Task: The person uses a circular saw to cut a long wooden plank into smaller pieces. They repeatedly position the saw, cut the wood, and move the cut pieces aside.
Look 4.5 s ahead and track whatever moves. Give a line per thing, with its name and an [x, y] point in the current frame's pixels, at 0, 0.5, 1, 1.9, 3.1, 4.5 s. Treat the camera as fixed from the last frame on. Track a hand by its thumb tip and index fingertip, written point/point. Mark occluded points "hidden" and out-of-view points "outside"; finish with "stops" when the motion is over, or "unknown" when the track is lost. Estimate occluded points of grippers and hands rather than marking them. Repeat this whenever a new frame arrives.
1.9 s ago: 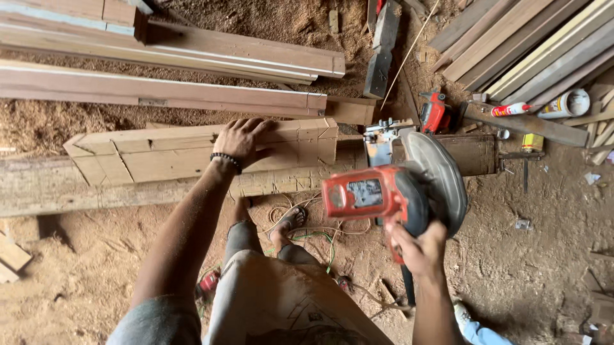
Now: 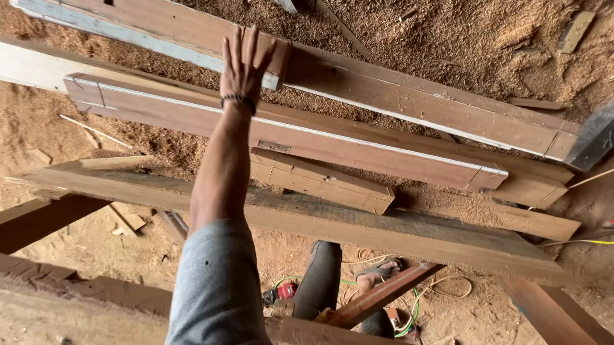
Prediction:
wooden plank with pale blue edge and square hole: [149, 26] [147, 51] [220, 321] outside outside outside
left hand: [249, 83]/[275, 48] [274, 133]/[280, 84] outside/[405, 285] outside outside outside

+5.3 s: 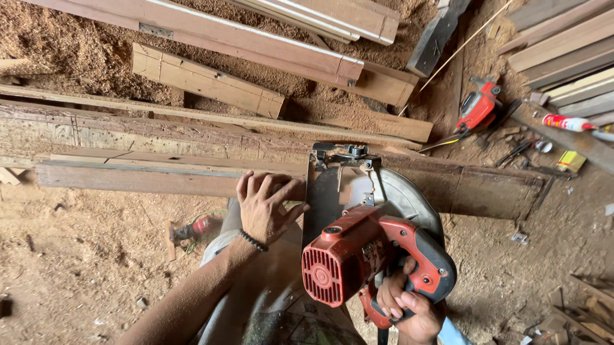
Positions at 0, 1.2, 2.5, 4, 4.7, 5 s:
red circular saw: [374, 240] [380, 210] [367, 261] [352, 295] [346, 279] [349, 274]
wooden plank with pale blue edge and square hole: [192, 177] [192, 176] [190, 152] [191, 175] stops
left hand: [311, 209]/[301, 186] [305, 186]/[298, 182] [282, 191]/[279, 151] [260, 196]/[265, 163] [287, 239]/[298, 184] [291, 236]/[297, 184]
right hand: [408, 300]/[406, 281] [413, 247]/[413, 256] [396, 321]/[401, 296] outside/[376, 333] [369, 344]/[372, 322] [373, 341]/[375, 319]

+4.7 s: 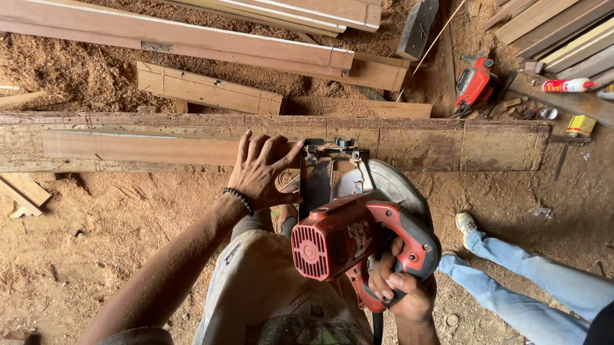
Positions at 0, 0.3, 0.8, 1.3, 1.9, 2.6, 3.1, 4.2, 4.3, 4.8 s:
red circular saw: [363, 225] [365, 219] [366, 209] [369, 198] [373, 167] [373, 145] [372, 151] [413, 221] [403, 221] [353, 213]
wooden plank with pale blue edge and square hole: [197, 149] [199, 148] [197, 147] [198, 144] [195, 143] [192, 148] [196, 142] [164, 151] [185, 159] [177, 155]
left hand: [300, 206]/[304, 146] [304, 201]/[303, 146] [305, 194]/[300, 148] [308, 181]/[295, 147] [304, 151]/[291, 155] [300, 145]/[290, 152] [171, 133]/[168, 149] [215, 177]/[252, 125] [232, 180]/[259, 146] [282, 187]/[284, 147]
right hand: [395, 282]/[394, 262] [398, 278]/[397, 258] [401, 269]/[401, 250] [406, 252]/[406, 235] [408, 224]/[406, 231] [406, 190]/[408, 203] [410, 198]/[413, 208] [445, 293]/[446, 260] [438, 289]/[435, 255] [396, 271]/[389, 243]

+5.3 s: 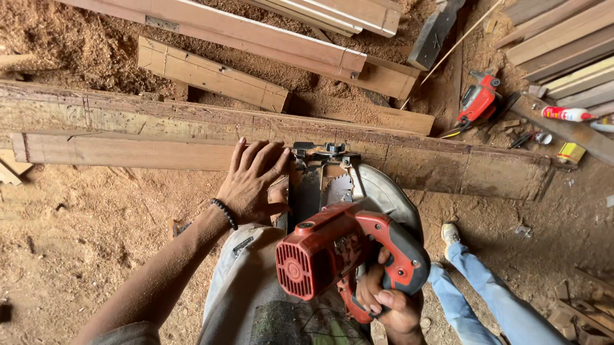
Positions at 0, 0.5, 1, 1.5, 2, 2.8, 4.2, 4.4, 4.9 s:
red circular saw: [350, 232] [352, 231] [353, 219] [355, 202] [358, 183] [364, 148] [407, 246] [392, 247] [363, 226]
wooden plank with pale blue edge and square hole: [178, 153] [178, 154] [180, 152] [181, 150] [177, 144] [171, 149] [202, 174] [195, 146] [185, 149]
left hand: [287, 217]/[290, 157] [285, 208]/[287, 152] [290, 200]/[287, 153] [293, 182]/[287, 151] [291, 166]/[289, 152] [288, 152]/[286, 152] [268, 210]/[286, 161] [274, 162]/[264, 147] [298, 209]/[297, 143]
right hand: [384, 299]/[381, 272] [381, 294]/[383, 274] [381, 278]/[382, 259] [390, 260]/[390, 242] [398, 243]/[390, 209] [402, 200]/[395, 173] [422, 324]/[427, 287] [407, 328]/[414, 293] [397, 289]/[391, 258]

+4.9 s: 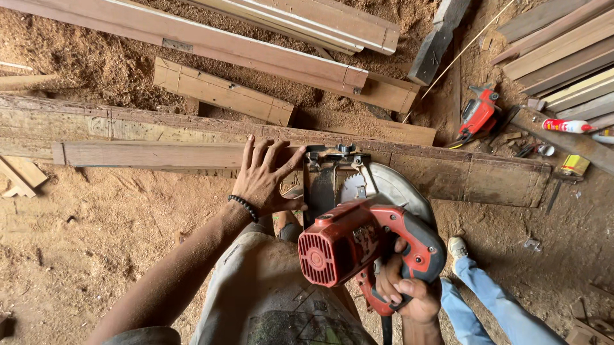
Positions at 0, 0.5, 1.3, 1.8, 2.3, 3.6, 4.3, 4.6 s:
red circular saw: [369, 228] [371, 222] [370, 202] [375, 173] [377, 148] [383, 254] [431, 223] [439, 221]
wooden plank with pale blue edge and square hole: [201, 156] [204, 155] [204, 154] [201, 153] [197, 153] [207, 154] [222, 126] [226, 92]
left hand: [307, 215]/[306, 151] [309, 204]/[305, 151] [311, 188]/[302, 151] [309, 161]/[301, 156] [308, 145]/[291, 162] [296, 139]/[287, 148] [240, 159]/[262, 106] [242, 124]/[271, 79]
right hand: [404, 288]/[397, 258] [404, 280]/[402, 259] [406, 257]/[403, 239] [414, 224]/[402, 195] [415, 198]/[406, 174] [414, 309]/[405, 273] [430, 255]/[438, 230] [451, 215]/[446, 261]

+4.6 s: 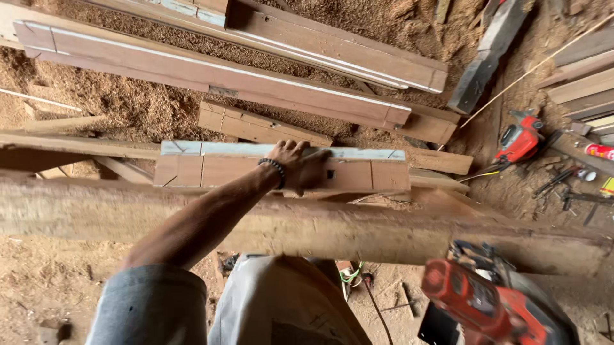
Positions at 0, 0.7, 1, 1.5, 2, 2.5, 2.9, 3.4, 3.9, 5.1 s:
red circular saw: [494, 302] hidden hidden hidden [461, 278] [493, 311] [442, 334] [405, 321] [405, 320] [412, 299]
wooden plank with pale blue edge and square hole: [282, 167] [259, 126] stops
wooden plank with pale blue edge and grey patches: [182, 9] [182, 9] [182, 9] [140, 13] [217, 190] [258, 232] [257, 254] [257, 241] [257, 242] [262, 242]
left hand: [299, 202]/[328, 157] [275, 106]/[279, 88] [201, 12]/outside [243, 80]/[247, 65] [329, 235]/[364, 182] [353, 233]/[359, 217] [353, 276]/[347, 234] [339, 280]/[346, 235] [339, 280]/[345, 235] [349, 265]/[347, 239]
right hand: [506, 296]/outside [469, 180]/[487, 202] [462, 151]/[472, 166] unknown

